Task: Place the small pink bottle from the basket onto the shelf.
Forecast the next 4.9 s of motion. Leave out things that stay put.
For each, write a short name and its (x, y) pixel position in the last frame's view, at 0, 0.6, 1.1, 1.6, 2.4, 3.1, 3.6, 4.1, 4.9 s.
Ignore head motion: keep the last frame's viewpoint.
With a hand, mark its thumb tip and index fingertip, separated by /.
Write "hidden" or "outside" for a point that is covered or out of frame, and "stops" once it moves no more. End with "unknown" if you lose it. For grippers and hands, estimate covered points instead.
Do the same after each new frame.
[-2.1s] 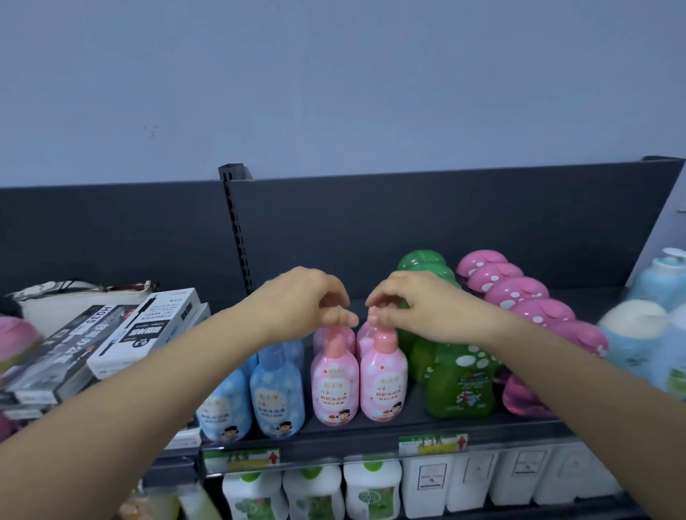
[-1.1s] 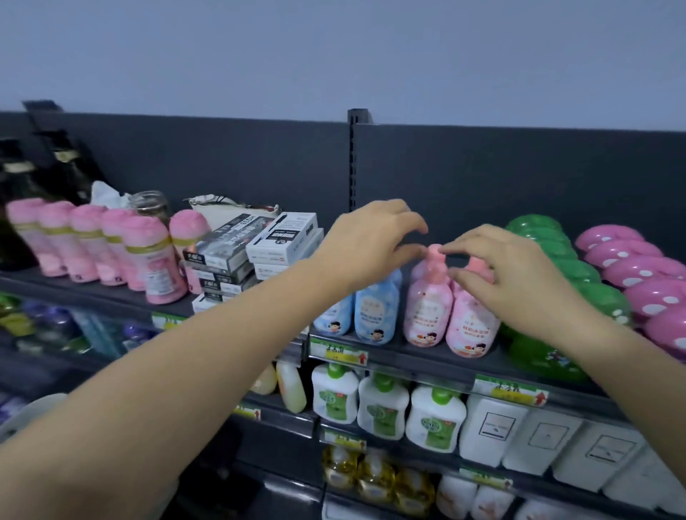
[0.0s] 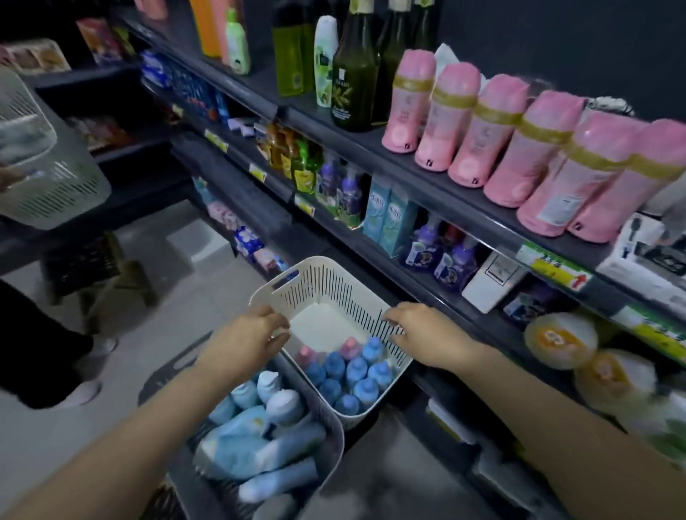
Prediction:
small pink bottle: (305, 357) (305, 357) (311, 353) (313, 315) (465, 273) hidden outside outside outside
small pink bottle: (349, 348) (349, 346) (345, 344) (350, 322) (562, 292) hidden hidden outside outside
left hand: (289, 333)/(288, 323) (313, 334)/(313, 318) (311, 347)/(305, 346) (311, 313)/(302, 309) (486, 187)/(489, 209) unknown
right hand: (390, 333)/(380, 315) (360, 337)/(355, 334) (356, 331)/(348, 330) (360, 300)/(358, 294) (642, 256)/(617, 251) unknown

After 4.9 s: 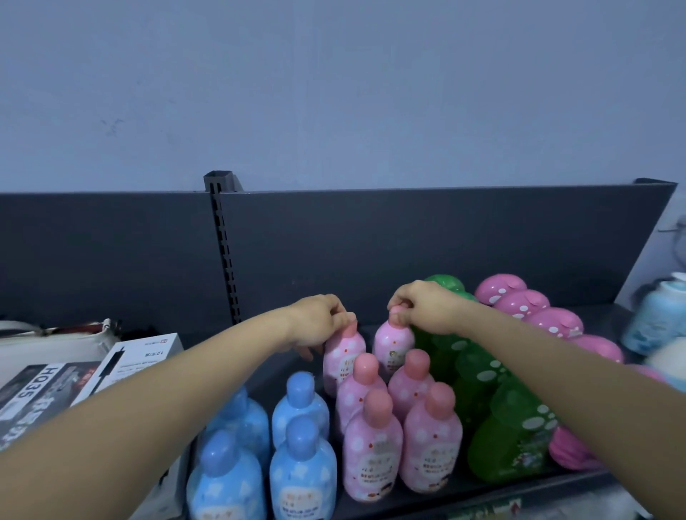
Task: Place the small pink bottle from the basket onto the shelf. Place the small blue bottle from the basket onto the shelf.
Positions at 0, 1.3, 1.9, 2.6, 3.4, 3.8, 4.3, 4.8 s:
left hand: (354, 313)/(345, 323) (339, 310)/(330, 293) unknown
right hand: (393, 317)/(388, 310) (387, 306)/(376, 273) outside unknown

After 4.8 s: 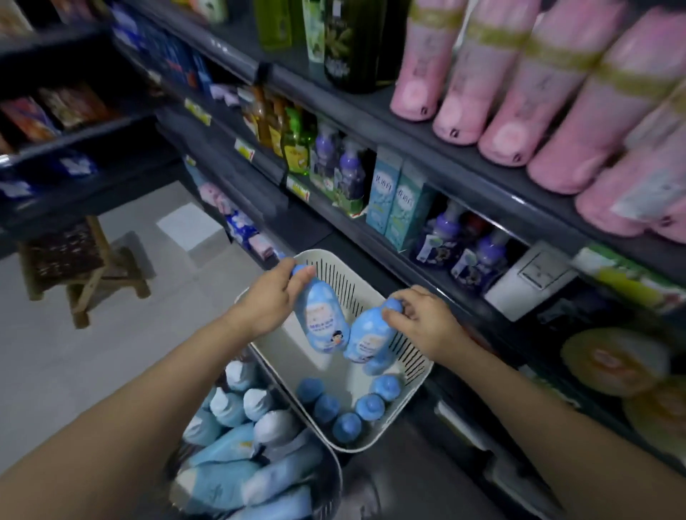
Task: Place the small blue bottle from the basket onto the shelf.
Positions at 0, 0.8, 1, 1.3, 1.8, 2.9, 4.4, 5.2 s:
small blue bottle: (319, 312) outside hidden hidden hidden outside outside outside
small blue bottle: (371, 332) outside hidden hidden hidden outside outside outside
right hand: (383, 310)/(384, 303) outside unknown

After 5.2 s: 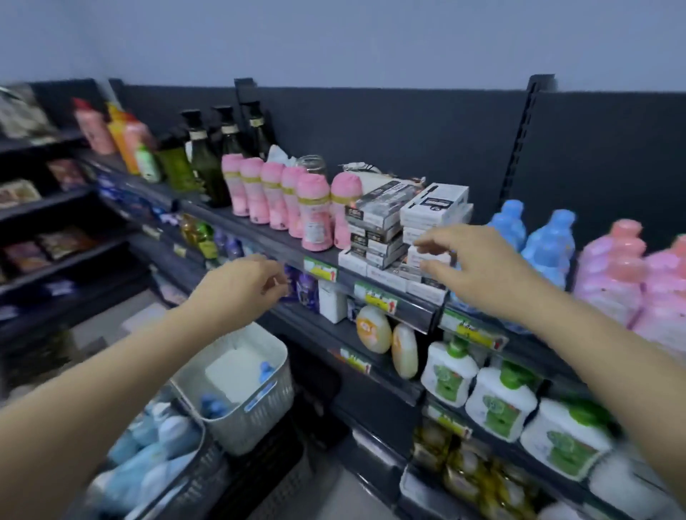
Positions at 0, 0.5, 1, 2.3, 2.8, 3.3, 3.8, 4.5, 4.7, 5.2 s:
small blue bottle: (208, 404) (208, 404) (208, 404) (211, 377) (183, 308) (174, 327) (272, 355) (517, 204) (515, 141) (479, 83)
small blue bottle: (266, 372) (266, 372) (266, 372) (243, 358) (216, 304) (203, 296) (318, 310) outside outside (584, 114)
left hand: (287, 283)/(282, 285) (147, 363)/(147, 361) (159, 360)/(165, 355) (204, 369)/(204, 368) (163, 282)/(170, 294) (194, 282)/(200, 299) (311, 310)/(320, 326) (469, 103)/(502, 149) (460, 52)/(494, 104) outside/(488, 29)
right hand: (421, 263)/(411, 247) (263, 333)/(257, 319) (233, 346)/(233, 337) (251, 350)/(250, 345) (223, 290)/(222, 284) (233, 273)/(232, 272) (389, 280)/(391, 271) outside outside (628, 83)/(633, 73)

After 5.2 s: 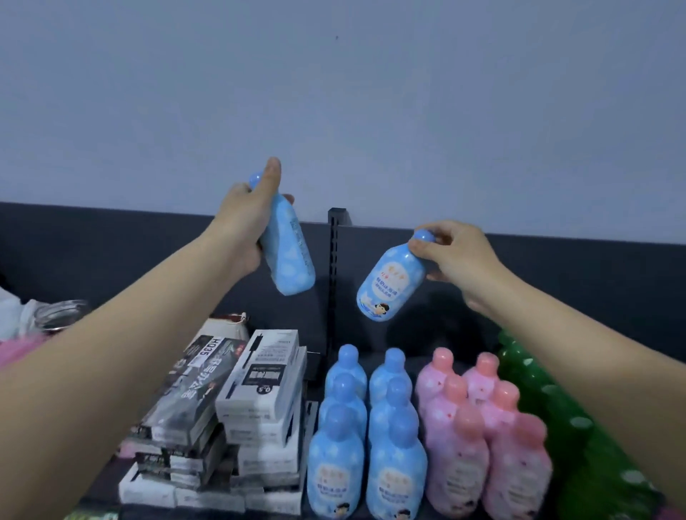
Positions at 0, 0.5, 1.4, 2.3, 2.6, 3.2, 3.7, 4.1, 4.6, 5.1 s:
small blue bottle: (284, 240) (290, 260) (376, 263) (389, 342) (389, 345) (384, 349) (388, 343) stops
small blue bottle: (392, 279) (341, 329) (352, 330) (349, 338) (349, 341) (347, 347) (346, 341) stops
left hand: (275, 155)/(281, 185) (286, 211)/(292, 224) (388, 220)/(374, 226) (364, 320)/(362, 320) (359, 326)/(357, 330) (362, 333)/(360, 328) (347, 346)/(342, 344) outside unknown
right hand: (410, 241)/(411, 233) (351, 322)/(349, 316) (365, 255)/(368, 233) (383, 322)/(384, 322) (386, 325)/(382, 329) (385, 336)/(379, 328) (416, 330)/(401, 306) outside outside outside

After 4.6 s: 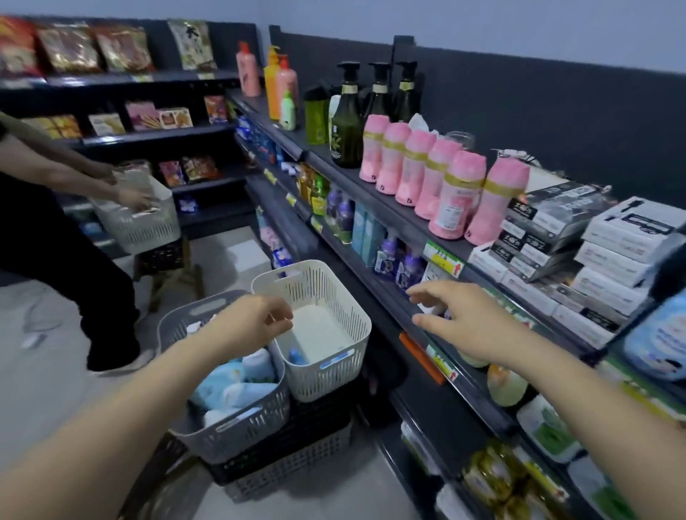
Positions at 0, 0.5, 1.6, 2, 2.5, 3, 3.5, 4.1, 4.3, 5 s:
small blue bottle: hidden (318, 326) (339, 355) (309, 308) (238, 313) (238, 320) (270, 297) (349, 311) (395, 325) outside
small blue bottle: (297, 357) (297, 357) (297, 357) (297, 357) (293, 356) (297, 335) (313, 290) (402, 335) (456, 360) outside
left hand: (290, 323)/(289, 320) (279, 309)/(282, 306) (287, 316)/(289, 314) (311, 314)/(303, 297) (257, 305)/(242, 301) (253, 309)/(242, 309) (273, 278)/(277, 292) (360, 284)/(364, 318) (417, 298)/(412, 330) outside
right hand: (412, 314)/(402, 289) (340, 302)/(339, 295) (338, 347)/(335, 345) (317, 293)/(312, 292) (293, 356)/(283, 345) (298, 315)/(300, 320) (333, 261)/(327, 269) (409, 309)/(430, 313) (470, 334)/(495, 339) outside

